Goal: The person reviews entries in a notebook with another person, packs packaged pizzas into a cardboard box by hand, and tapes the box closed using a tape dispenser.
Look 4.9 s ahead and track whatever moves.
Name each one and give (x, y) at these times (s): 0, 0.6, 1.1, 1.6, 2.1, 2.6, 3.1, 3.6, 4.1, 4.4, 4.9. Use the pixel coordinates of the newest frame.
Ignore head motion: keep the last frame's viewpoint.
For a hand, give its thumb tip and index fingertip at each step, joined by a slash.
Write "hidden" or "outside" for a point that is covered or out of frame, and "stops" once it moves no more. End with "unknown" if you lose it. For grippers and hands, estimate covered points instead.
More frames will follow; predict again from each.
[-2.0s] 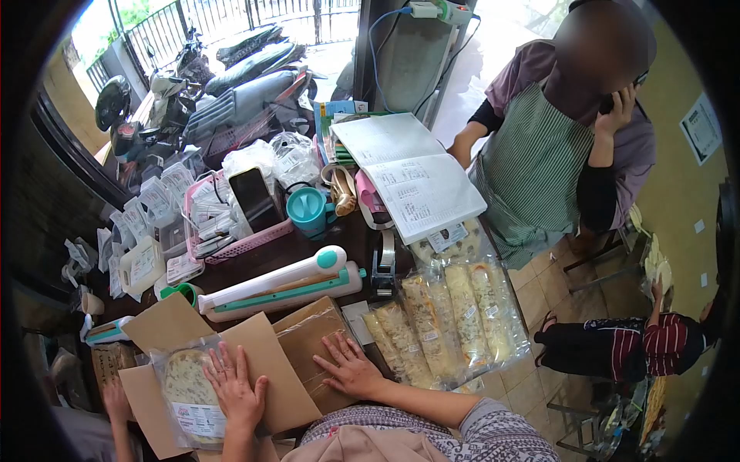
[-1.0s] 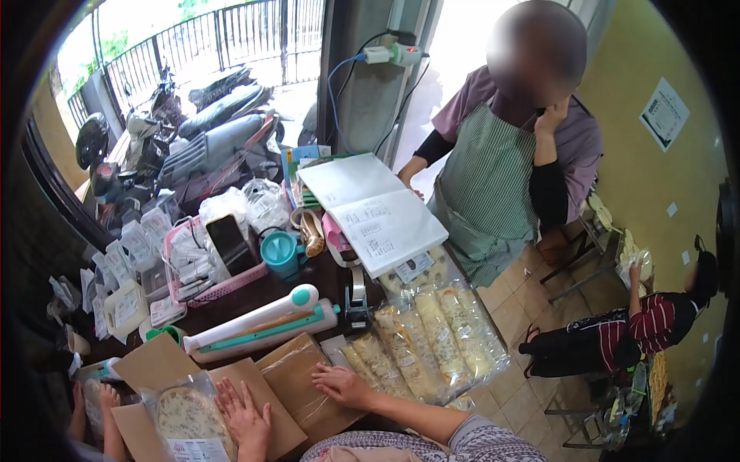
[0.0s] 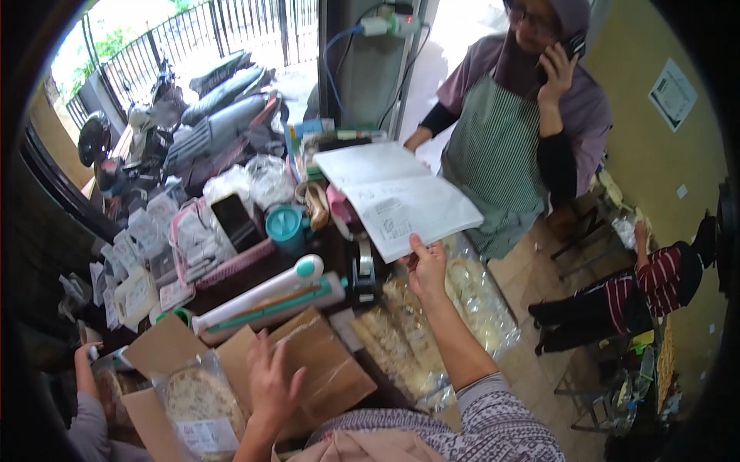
open white notebook: (395, 192) (431, 283) (430, 289) stops
left hand: (302, 374)/(282, 343) (374, 307)/(367, 297) (370, 288)/(364, 280) (371, 292)/(361, 277) (371, 293)/(360, 277) (371, 294)/(360, 277) (371, 294)/(360, 277) (372, 293)/(355, 276) (343, 345)/(336, 335) (349, 349)/(342, 336) (345, 343)/(339, 333)
right hand: (414, 234)/(416, 228) (378, 360)/(373, 352) (413, 347)/(426, 312) (412, 347)/(426, 312) (405, 304)/(394, 282) (403, 300)/(391, 278) (405, 301)/(393, 280) (405, 349)/(410, 314) (405, 347)/(414, 318) (405, 348)/(413, 319) (410, 341)/(415, 323)

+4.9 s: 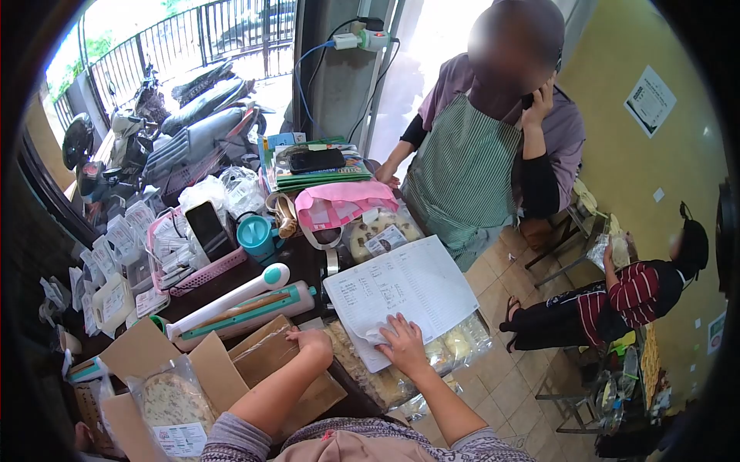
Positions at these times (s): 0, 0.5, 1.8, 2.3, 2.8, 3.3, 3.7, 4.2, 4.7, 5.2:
left hand: (315, 351)/(309, 341) (314, 347)/(309, 339) (347, 328)/(334, 314) (347, 334)/(332, 321) (345, 336)/(332, 324) stops
right hand: (378, 348)/(383, 330) (379, 347)/(383, 330) (460, 320)/(465, 314) (421, 308)/(414, 287) (420, 298)/(417, 278) (420, 299)/(422, 276) (438, 319)/(454, 303) (443, 332)/(468, 323) (437, 310)/(440, 289) (423, 293)/(421, 276)

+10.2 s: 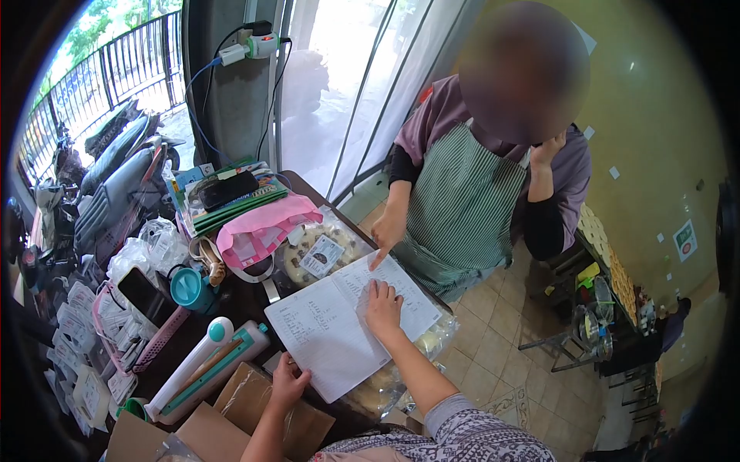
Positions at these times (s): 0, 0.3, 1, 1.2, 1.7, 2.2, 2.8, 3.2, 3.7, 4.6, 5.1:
right hand: (372, 300)/(376, 282) (372, 300)/(375, 282) (371, 300)/(375, 281) (372, 299)/(376, 281) (371, 298)/(375, 282) (408, 326)/(435, 312) (404, 324)/(414, 307) (366, 364)/(362, 330) (367, 365)/(358, 335) (370, 369)/(349, 349) (362, 384)/(345, 352)

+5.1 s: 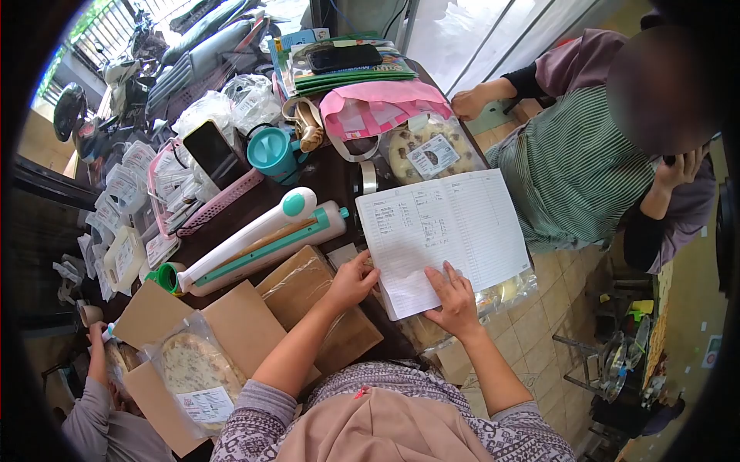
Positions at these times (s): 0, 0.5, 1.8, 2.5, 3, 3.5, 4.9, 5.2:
open white notebook: (444, 238) (444, 238) (443, 239) (445, 238) (449, 238) (450, 239) (455, 241) (486, 260)
left hand: (378, 271)/(377, 250) (377, 271)/(375, 249) (376, 273)/(372, 250) (377, 273)/(375, 249) (374, 275)/(375, 251) (375, 278)/(378, 252) (385, 278)/(385, 260) (423, 321)/(414, 324)
right hand: (427, 311)/(428, 270) (419, 313)/(426, 271) (400, 244)/(392, 217) (401, 243)/(395, 215) (401, 245)/(396, 215) (399, 246)/(395, 216) (406, 248)/(403, 222) (439, 276)/(443, 262)

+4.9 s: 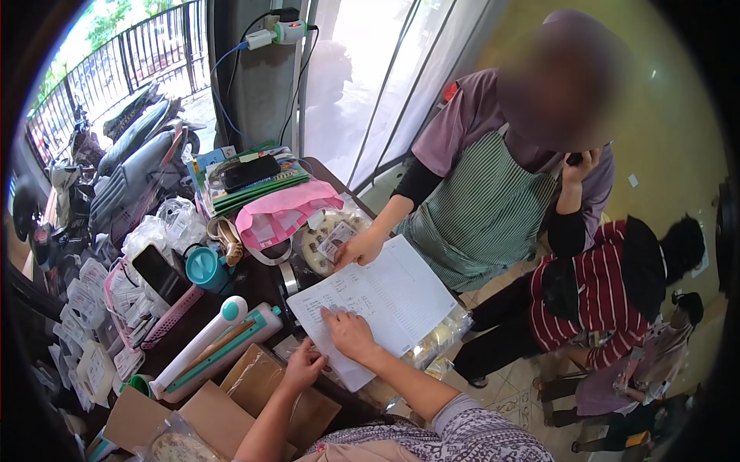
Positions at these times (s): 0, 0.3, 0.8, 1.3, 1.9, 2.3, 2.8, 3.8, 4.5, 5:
open white notebook: (372, 310) (403, 316) (403, 316) (403, 316) (403, 316) (403, 316) (405, 302) (393, 274) stops
left hand: (326, 356)/(322, 342) (370, 383)/(364, 387) (307, 419)/(298, 388) (306, 429)/(289, 397) (284, 459)/(271, 437) (299, 423)/(291, 399) (310, 425)/(282, 386) stops
right hand: (336, 327)/(326, 306) (370, 342)/(369, 329) (376, 369)/(370, 354) (402, 372)/(394, 343) (387, 417)/(376, 389) (392, 379)/(380, 354) (415, 319)/(413, 292) (373, 303)/(369, 277) (330, 350)/(316, 327) (310, 408)/(291, 385)

